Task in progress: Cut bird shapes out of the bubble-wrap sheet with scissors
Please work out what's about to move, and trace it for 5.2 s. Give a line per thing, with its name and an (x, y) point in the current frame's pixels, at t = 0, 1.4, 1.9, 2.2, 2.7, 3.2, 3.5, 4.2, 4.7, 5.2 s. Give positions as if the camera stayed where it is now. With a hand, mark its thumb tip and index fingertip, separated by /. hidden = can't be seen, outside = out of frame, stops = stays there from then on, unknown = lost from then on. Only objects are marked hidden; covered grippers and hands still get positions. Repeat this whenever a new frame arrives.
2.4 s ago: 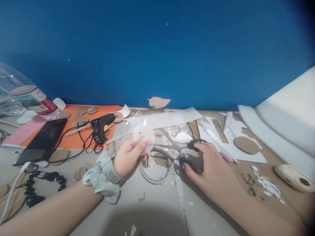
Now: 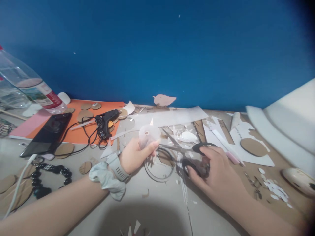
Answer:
left hand: (158, 141)/(153, 158) (154, 134)/(155, 153) (154, 135)/(154, 151) (158, 140)/(155, 155) (158, 140)/(155, 156) (158, 141)/(154, 158) (158, 141)/(154, 157) (158, 141)/(155, 158) stops

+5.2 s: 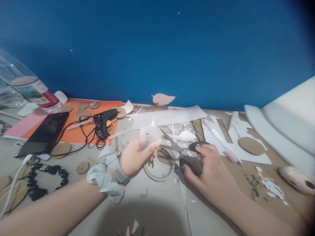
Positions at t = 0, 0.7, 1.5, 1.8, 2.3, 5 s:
black-handled scissors: (180, 149) (180, 149) (178, 149) (177, 149) (177, 149) (224, 199)
small bubble-wrap bird cutout: (150, 136) (152, 137) (150, 136) (150, 136) (150, 137) (156, 206)
left hand: (158, 143)/(154, 159) (154, 137)/(154, 153) (160, 141)/(157, 151) (159, 141)/(157, 151) (158, 142)/(158, 152) (170, 199)/(166, 179)
right hand: (186, 163)/(192, 148) (188, 160)/(194, 147) (186, 161)/(192, 148) (185, 162)/(191, 148) (185, 162)/(191, 147) (238, 181)/(226, 159)

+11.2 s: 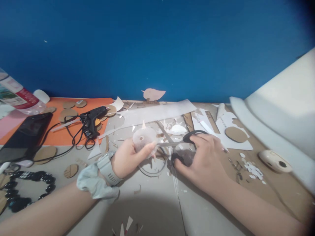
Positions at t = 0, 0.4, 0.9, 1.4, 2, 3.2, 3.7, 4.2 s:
black-handled scissors: (172, 144) (171, 142) (172, 142) (193, 129) (192, 128) (184, 131) (194, 134) hidden
small bubble-wrap bird cutout: (145, 139) (144, 137) (145, 137) (173, 117) (168, 117) (159, 121) (191, 111) hidden
long bubble-wrap strip: (154, 113) (154, 113) (154, 113) (154, 113) (154, 113) (176, 111) (170, 119) (160, 123)
left hand: (154, 143)/(153, 158) (154, 142)/(153, 153) (154, 142)/(151, 154) (131, 123)/(149, 133) (141, 130)/(137, 143) (126, 121)/(128, 118) (129, 125)/(128, 124) (129, 125)/(125, 107)
right hand: (177, 156)/(187, 138) (178, 154)/(186, 137) (179, 154)/(186, 137) (189, 142)/(202, 126) (189, 141)/(200, 125) (187, 143)/(194, 127) (195, 141)/(194, 125) unknown

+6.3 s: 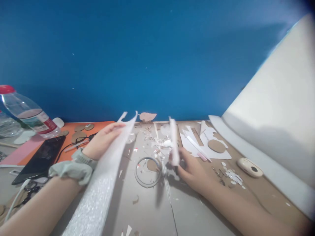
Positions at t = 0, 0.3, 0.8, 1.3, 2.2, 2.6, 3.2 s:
black-handled scissors: (176, 156) (164, 154) stops
small bubble-wrap bird cutout: (174, 141) (141, 147) (141, 151) stops
long bubble-wrap strip: (102, 180) (129, 185) (133, 185) stops
left hand: (124, 130)/(125, 127) (135, 143)/(130, 130) (140, 148)/(141, 152) (143, 150)/(142, 148) (144, 150)/(142, 158) (143, 151)/(142, 158) (144, 151)/(144, 154)

